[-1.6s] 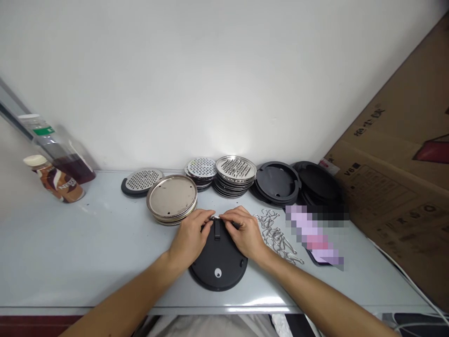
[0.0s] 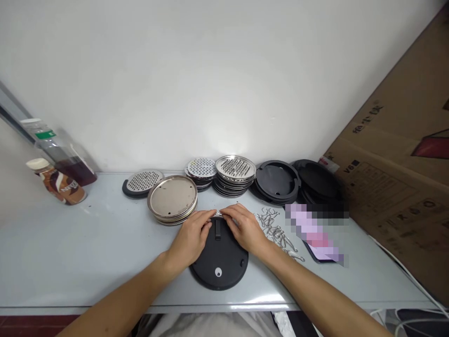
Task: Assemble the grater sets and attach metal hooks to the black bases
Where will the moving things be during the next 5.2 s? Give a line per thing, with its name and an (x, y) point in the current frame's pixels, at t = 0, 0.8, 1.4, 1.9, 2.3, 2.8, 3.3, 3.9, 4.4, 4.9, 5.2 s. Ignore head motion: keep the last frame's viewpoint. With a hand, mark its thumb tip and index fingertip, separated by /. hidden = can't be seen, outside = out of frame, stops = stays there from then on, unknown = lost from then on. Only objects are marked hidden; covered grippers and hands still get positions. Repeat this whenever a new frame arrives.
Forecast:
left hand: (208, 222)/(218, 212) (210, 222)/(220, 216) (210, 223)/(220, 218) (210, 224)/(221, 218) (210, 224)/(222, 220) (211, 224)/(222, 222) (211, 224)/(222, 222) (210, 224)/(221, 221) (210, 225)/(223, 222) (214, 218)/(218, 203) (222, 210)/(226, 207)
right hand: (225, 216)/(218, 214) (225, 219)/(214, 218) (226, 220)/(214, 220) (227, 222)/(216, 222) (226, 222)/(218, 224) (225, 223)/(219, 224) (226, 223)/(219, 223) (225, 222)/(219, 225) (226, 222)/(218, 224) (228, 215)/(222, 213) (228, 214)/(225, 210)

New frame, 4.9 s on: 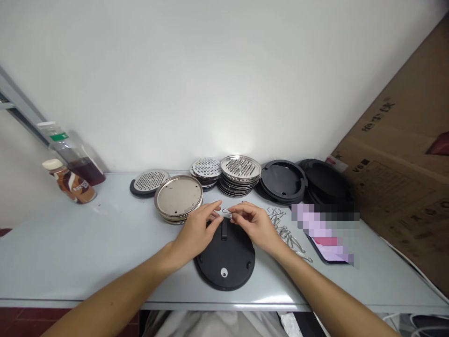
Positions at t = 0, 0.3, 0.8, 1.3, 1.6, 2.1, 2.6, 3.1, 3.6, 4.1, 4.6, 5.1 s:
left hand: (220, 217)/(224, 202) (228, 208)/(232, 206) (224, 213)/(231, 210) (219, 217)/(224, 218) (217, 219)/(223, 219) (217, 218)/(223, 218) (217, 219)/(223, 221) (219, 219)/(223, 224) (220, 220)/(227, 223) (228, 243)/(228, 204) (228, 241)/(229, 204) (228, 240)/(231, 207)
right hand: (234, 214)/(228, 211) (234, 212)/(231, 209) (229, 221)/(224, 210) (234, 219)/(225, 218) (234, 222)/(225, 221) (234, 222)/(222, 220) (233, 222)/(221, 220) (232, 223)/(222, 224) (235, 223)/(228, 226) (237, 221)/(227, 213) (239, 222)/(228, 213) (240, 223)/(232, 216)

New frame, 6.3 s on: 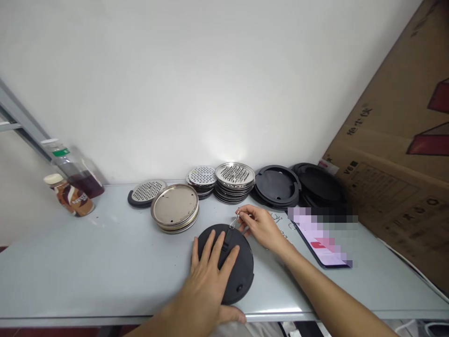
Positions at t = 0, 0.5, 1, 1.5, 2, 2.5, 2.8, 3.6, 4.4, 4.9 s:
assembled grater set with black base: (224, 263) (222, 248) (141, 279) (117, 223) (115, 239) stops
small metal hook: (235, 220) (245, 214) hidden hidden hidden hidden hidden hidden hidden hidden
round metal tray: (175, 204) (175, 204) (175, 204) (175, 204) (175, 204) (175, 204) (175, 204) (175, 203) (220, 244) (223, 251)
left hand: (239, 328)/(239, 249) (213, 270)/(235, 245) (127, 235)/(130, 216) (102, 212)/(103, 203) (103, 223)/(103, 219) (101, 225)/(103, 223) (134, 212)/(127, 201) (189, 215)/(188, 217) (224, 271)/(230, 282) (219, 292)/(221, 226)
right hand: (239, 213)/(236, 216) (246, 202)/(244, 207) (227, 243)/(217, 236) (225, 242)/(219, 236) (225, 241)/(219, 235) (220, 259)/(216, 225) (218, 261)/(216, 225) (221, 270)/(217, 228) (244, 283)/(235, 213) (239, 289)/(228, 219)

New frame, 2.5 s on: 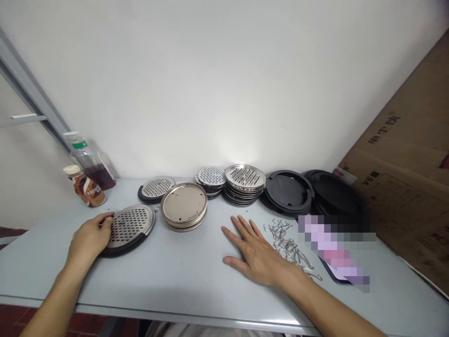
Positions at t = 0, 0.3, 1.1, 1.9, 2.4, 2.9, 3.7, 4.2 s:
round metal tray: (184, 203) (184, 203) (185, 201) (230, 246) (230, 253) stops
left hand: (113, 217)/(114, 215) (145, 207)/(139, 195) (199, 214)/(197, 216) (233, 274)/(238, 286) (225, 295)/(229, 228) (221, 296)/(227, 226) (222, 296)/(227, 226) (226, 292)/(230, 227)
right hand: (228, 261)/(225, 227) (226, 264)/(224, 227) (228, 273)/(225, 230) (252, 289)/(244, 216) (247, 295)/(237, 221) (245, 296)/(233, 222) stops

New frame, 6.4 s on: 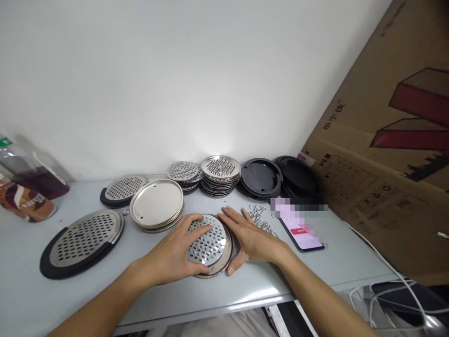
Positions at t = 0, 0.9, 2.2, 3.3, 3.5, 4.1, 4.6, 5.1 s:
rimmed perforated metal lid: (220, 167) (220, 167) (220, 167) (221, 167) (222, 166) (221, 178) (215, 222) (211, 240)
left hand: (204, 270)/(214, 228) (205, 271)/(213, 240) (209, 277)/(213, 223) (217, 179)/(212, 174) (217, 179)/(211, 177) (207, 195)/(200, 190) (186, 231)/(187, 232) (191, 244)/(189, 221)
right hand: (230, 277)/(218, 214) (227, 278)/(216, 216) (222, 277)/(211, 218) (231, 285)/(215, 222) (232, 285)/(214, 221) (232, 216)/(235, 197) (237, 224)/(236, 216) (231, 226)/(224, 215)

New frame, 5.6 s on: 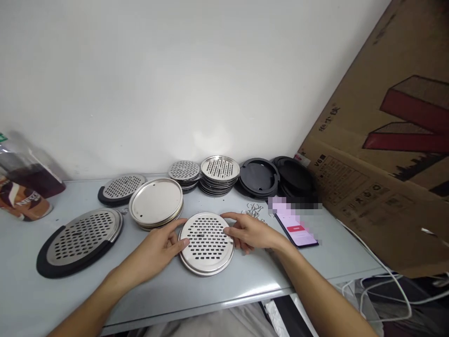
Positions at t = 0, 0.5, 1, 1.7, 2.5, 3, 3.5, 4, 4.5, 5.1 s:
black plastic base: (293, 174) (293, 174) (293, 174) (293, 174) (293, 174) (293, 174) (294, 173) (304, 155) (263, 225) (228, 236)
left hand: (190, 238)/(190, 223) (187, 241)/(188, 224) (198, 286)/(204, 233) (200, 282)/(206, 232) (199, 279)/(206, 233) (198, 278)/(206, 234) (196, 277)/(205, 234) (197, 282)/(206, 235) unknown
right hand: (224, 230)/(218, 218) (222, 241)/(218, 218) (224, 275)/(212, 220) (223, 275)/(212, 219) (224, 277)/(211, 222) (234, 231)/(225, 204) (291, 163)/(287, 158) (320, 144)/(320, 137) (269, 207)/(264, 196) (238, 223)/(236, 213)

